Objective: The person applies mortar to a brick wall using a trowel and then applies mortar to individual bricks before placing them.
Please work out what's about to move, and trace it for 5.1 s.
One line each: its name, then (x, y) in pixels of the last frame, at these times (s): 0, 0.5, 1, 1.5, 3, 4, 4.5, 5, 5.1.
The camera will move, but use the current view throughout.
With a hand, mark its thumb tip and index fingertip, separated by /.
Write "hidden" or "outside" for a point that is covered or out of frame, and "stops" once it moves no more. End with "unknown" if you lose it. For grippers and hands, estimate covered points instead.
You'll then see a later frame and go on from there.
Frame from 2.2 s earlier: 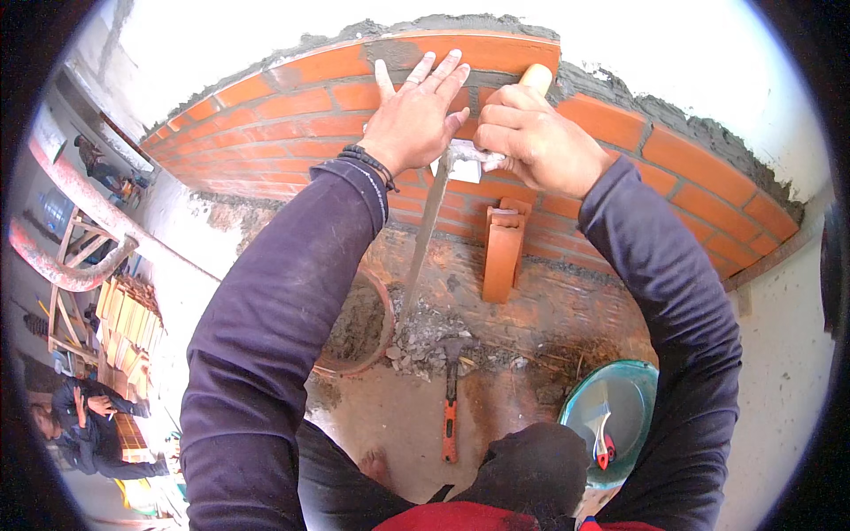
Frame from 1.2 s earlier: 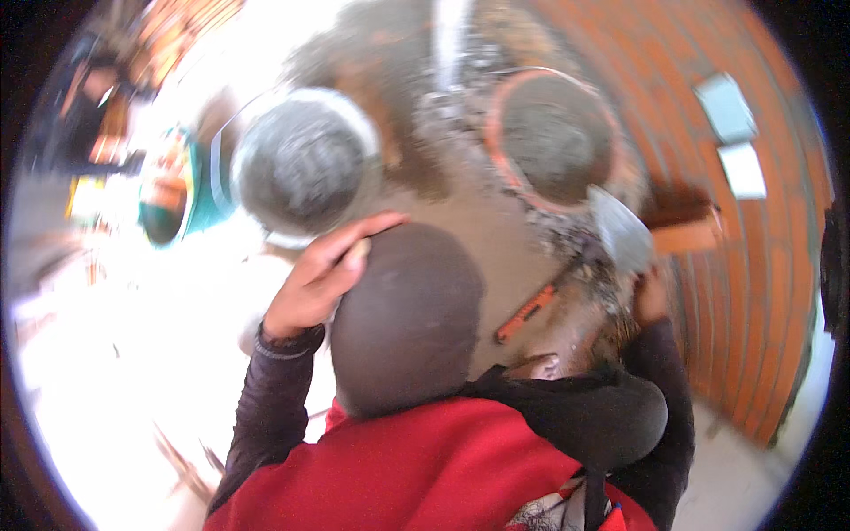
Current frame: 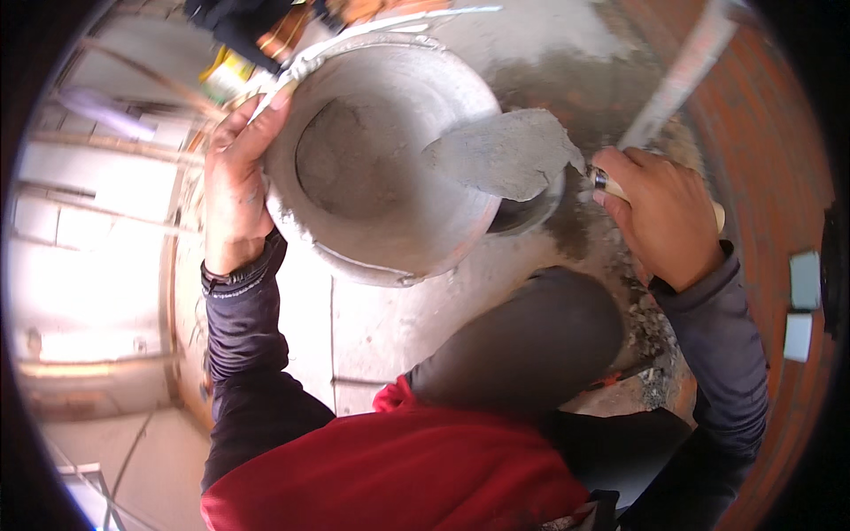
pointed trowel with wooden handle: (518, 155) (731, 288) (718, 321) (742, 350) hidden hidden hidden hidden hidden
whitish cement-dusted bucket: (382, 159) (730, 303) (742, 348) (766, 360) (807, 298) stops
left hand: (279, 105)/(294, 92) (769, 200)/(751, 211) (781, 288)/(753, 292) (793, 293)/(776, 298) (820, 248)/(809, 255) (813, 242)/(806, 246) (819, 248)/(807, 254) (815, 242)/(803, 246) (816, 243)/(804, 247)
right hand: (612, 199)/(615, 177) (757, 353)/(764, 337) (719, 385)/(725, 375) (725, 406)/(735, 392) unknown

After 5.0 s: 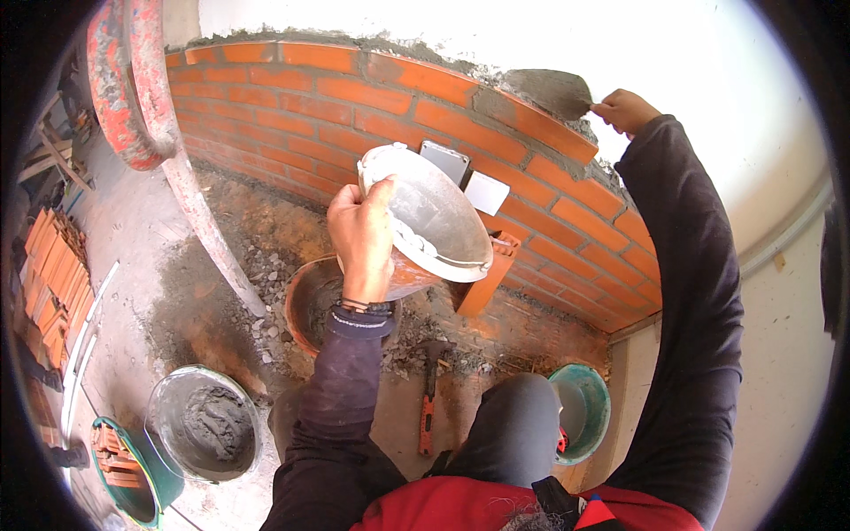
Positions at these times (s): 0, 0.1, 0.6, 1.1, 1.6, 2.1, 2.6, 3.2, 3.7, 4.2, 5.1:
pointed trowel with wooden handle: (559, 93) (570, 90) (545, 88) (610, 118) (618, 123) (612, 131) (616, 124) (578, 162) (432, 266) (462, 171) (407, 319)
whitish cement-dusted bucket: (422, 220) (422, 221) (422, 221) (434, 228) (451, 238) (460, 244) (461, 247) (379, 250) (223, 456) outside hidden
left hand: (387, 177)/(381, 197) (387, 176)/(382, 196) (383, 179)/(381, 188) (394, 177)/(387, 197) (407, 190)/(408, 196) (418, 191)/(415, 202) (413, 197)/(415, 194) (254, 248)/(266, 225) outside/(176, 506) outside (247, 351)/(249, 346)
right hand: (593, 104)/(609, 123) (606, 105)/(619, 125) (577, 93)/(594, 110) (644, 136)/(656, 154) (652, 146)/(661, 165) (648, 155)/(653, 170) (651, 146)/(659, 162) (609, 204)/(609, 213) (483, 302)/(484, 308) (482, 218)/(483, 218) (441, 328)/(453, 341)

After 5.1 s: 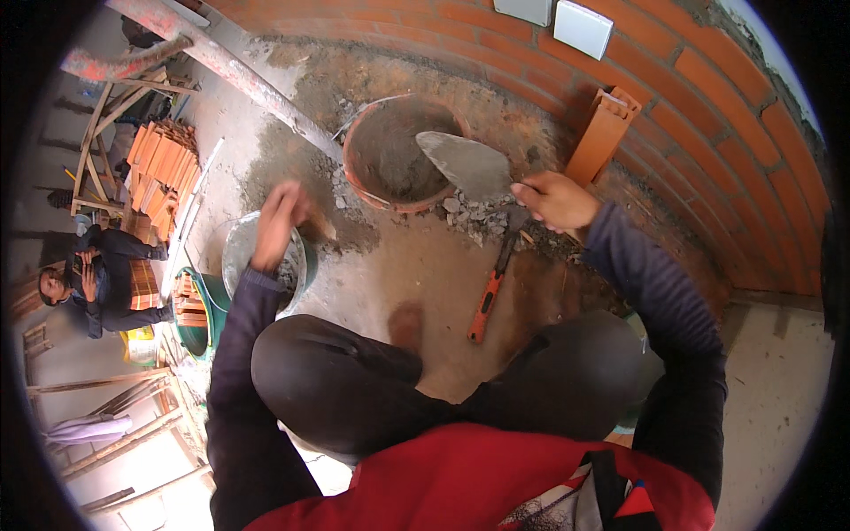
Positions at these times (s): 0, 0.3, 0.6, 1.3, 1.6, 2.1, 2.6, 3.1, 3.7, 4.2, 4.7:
pointed trowel with wooden handle: (475, 167) (482, 193) (526, 159) (461, 147) (457, 132) (481, 158) (533, 182) (645, 43) (626, 16) (684, 56) (701, 103)
orange mortar bucket: (402, 153) (412, 154) (415, 154) (402, 152) (402, 152) (417, 151) (443, 163) (464, 169) (475, 175) stops
claw hammer with orange handle: (497, 275) (497, 275) (497, 275) (516, 275) (487, 326) stops
left hand: (291, 188)/(302, 185) (340, 135)/(353, 152) (345, 147)/(360, 154) (520, 304)/(520, 290) (498, 326)/(496, 315) (359, 145)/(376, 139) (397, 165)/(423, 126) (414, 172)/(436, 134) (414, 169)/(429, 139) (411, 170)/(424, 148) (414, 157)/(432, 153)
right hand: (516, 186)/(532, 209) (515, 209)/(531, 221) (567, 199)/(584, 198) (501, 173)/(511, 157) (503, 160)/(511, 148) (523, 204)/(535, 192) (563, 244)/(572, 229) (672, 100)/(678, 109) (646, 70)/(651, 82) (696, 115)/(695, 131) (703, 174)/(706, 182)

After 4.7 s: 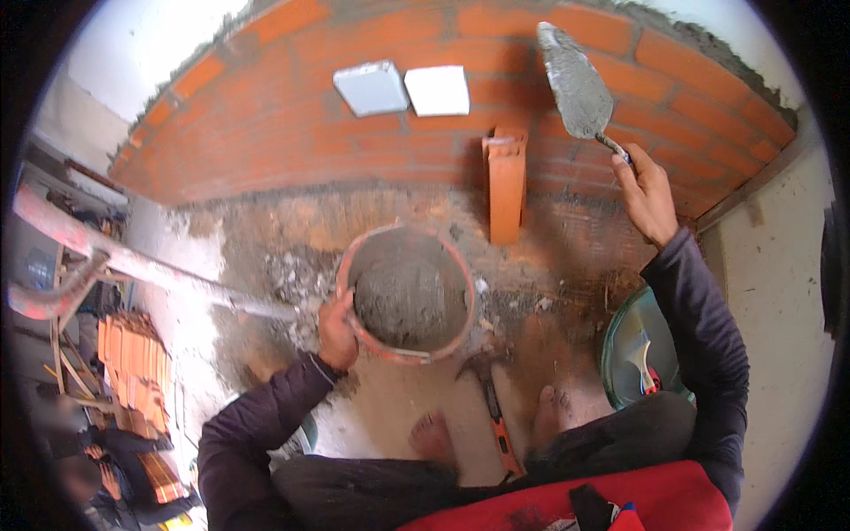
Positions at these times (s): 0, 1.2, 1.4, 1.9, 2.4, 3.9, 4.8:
pointed trowel with wooden handle: (579, 90) (434, 300) (454, 272) (455, 272) (455, 249) (447, 324) (417, 306)
orange mortar bucket: (406, 292) (406, 304) (411, 303) (410, 303) (409, 305) (384, 312) (382, 310)
left hand: (347, 296)/(362, 283) (348, 279)/(374, 265) (355, 275)/(379, 262) (353, 276)/(380, 264) (362, 281)/(385, 258) (352, 293)/(376, 258) (339, 290)/(364, 267)
right hand: (615, 158)/(622, 162) (487, 316)/(489, 305) (482, 280)/(482, 269) (494, 291)/(485, 284) (508, 285)/(503, 277) (473, 335)/(495, 333) (452, 322)/(478, 334)

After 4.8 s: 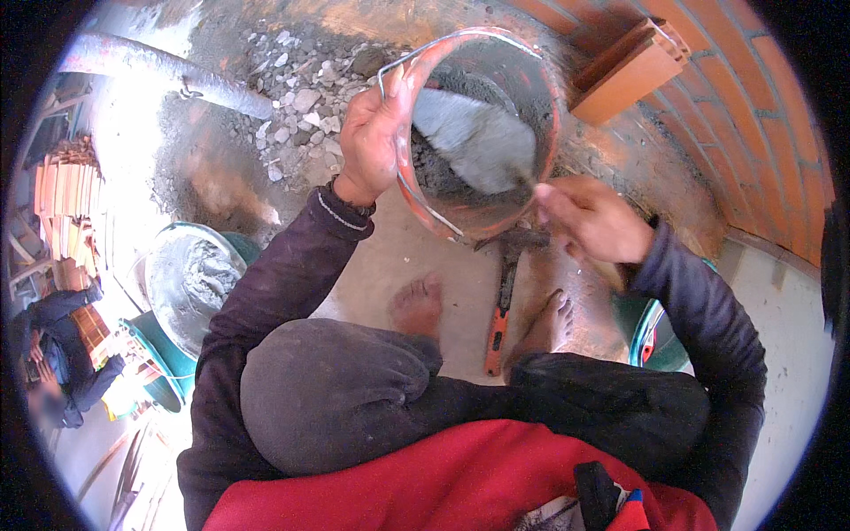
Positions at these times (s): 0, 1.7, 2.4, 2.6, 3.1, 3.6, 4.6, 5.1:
pointed trowel with wooden handle: (487, 146) (536, 120) (505, 192) (490, 181) (500, 165) (519, 180) (552, 130) (495, 184)
left hand: (392, 79)/(434, 61) (415, 95)/(451, 59) (430, 97)/(466, 79) (429, 103)/(458, 78) (446, 105)/(453, 123) (421, 86)/(457, 55) (439, 106)/(462, 74) (442, 110)/(466, 69)
right hand: (538, 190)/(555, 218) (573, 207)/(583, 212) (540, 209)/(560, 217) (537, 220)/(551, 230) (558, 205)/(570, 221) (563, 205)/(580, 210) (609, 179)/(629, 185) (539, 230)/(553, 234)

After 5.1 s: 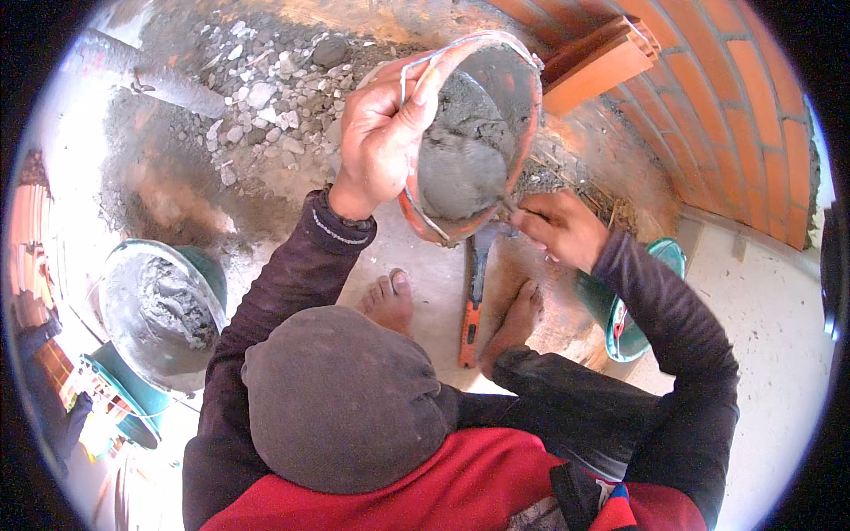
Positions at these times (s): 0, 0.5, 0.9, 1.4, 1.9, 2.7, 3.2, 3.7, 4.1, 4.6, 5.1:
pointed trowel with wooden handle: (467, 177) (474, 170) (561, 136) (514, 172) (488, 197) (511, 168) (537, 150) (791, 116) hidden hidden (787, 153)
orange mortar bucket: (467, 138) (474, 141) (466, 132) (473, 134) (480, 131) (480, 126) (480, 125) (478, 124) (502, 126) (489, 125) (488, 122)
left hand: (432, 100)/(451, 58) (443, 96)/(458, 107) (424, 78)/(451, 46) (422, 78)/(444, 44) (408, 86)/(426, 53) (416, 77)/(434, 55) (408, 84)/(419, 56) (407, 70)/(423, 52) (446, 60)/(453, 37) (430, 55)/(444, 41) (423, 55)/(440, 43)
right hand: (515, 221)/(527, 225) (530, 217)/(544, 225) (622, 188)/(625, 165) (579, 173)/(584, 160) (546, 224)/(540, 210) (558, 197)/(560, 186) (578, 192)/(575, 182) (777, 181)/(775, 188) (796, 169)/(793, 183) (797, 174)/(788, 191) (774, 192)/(761, 206)

